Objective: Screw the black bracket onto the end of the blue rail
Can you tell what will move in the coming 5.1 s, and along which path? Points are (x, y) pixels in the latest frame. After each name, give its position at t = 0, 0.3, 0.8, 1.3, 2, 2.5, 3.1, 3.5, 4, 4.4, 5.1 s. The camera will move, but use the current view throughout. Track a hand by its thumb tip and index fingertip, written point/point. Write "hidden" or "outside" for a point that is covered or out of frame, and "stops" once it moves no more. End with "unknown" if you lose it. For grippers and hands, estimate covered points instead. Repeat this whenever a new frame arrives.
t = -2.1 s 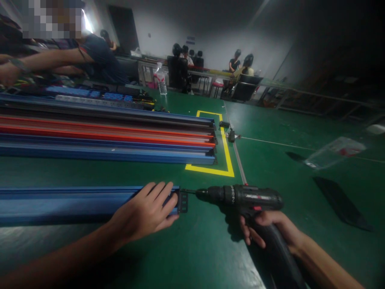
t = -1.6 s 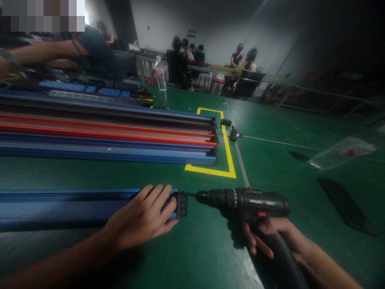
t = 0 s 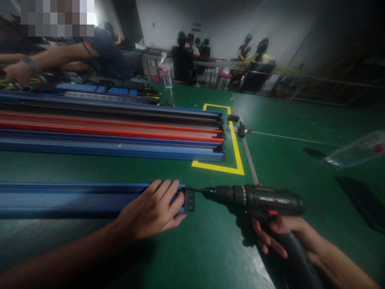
left hand: (182, 210)/(181, 196) (182, 210)/(182, 196) (180, 210)/(184, 196) (179, 212)/(181, 193) (182, 210)/(177, 184) stops

